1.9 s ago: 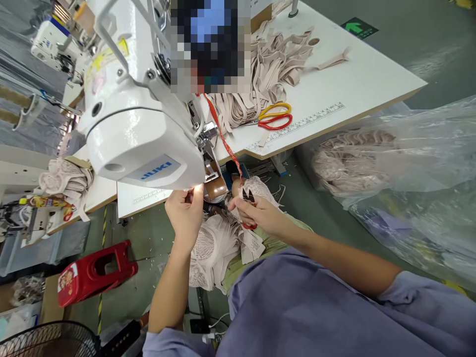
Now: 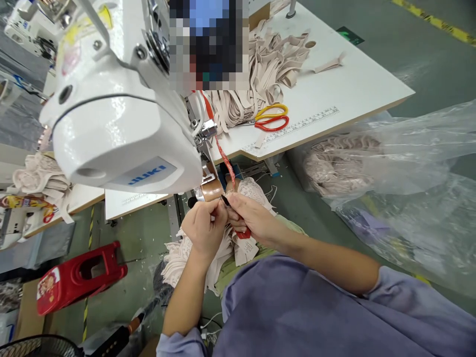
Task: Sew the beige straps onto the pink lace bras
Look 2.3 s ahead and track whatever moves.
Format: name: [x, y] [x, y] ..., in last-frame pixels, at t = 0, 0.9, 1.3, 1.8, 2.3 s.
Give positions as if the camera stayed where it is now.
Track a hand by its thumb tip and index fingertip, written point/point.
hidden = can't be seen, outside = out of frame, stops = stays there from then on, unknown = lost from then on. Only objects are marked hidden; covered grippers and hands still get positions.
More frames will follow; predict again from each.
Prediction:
red thread snips on a red cord: [235, 217] [238, 208] [293, 183] hidden hidden
left hand: [217, 203]/[220, 209] [215, 199]/[217, 206] [201, 186]/[205, 202] stops
right hand: [231, 192]/[234, 211] [236, 188]/[236, 203] [284, 186]/[289, 180] [277, 195]/[278, 189] [274, 196]/[275, 190]

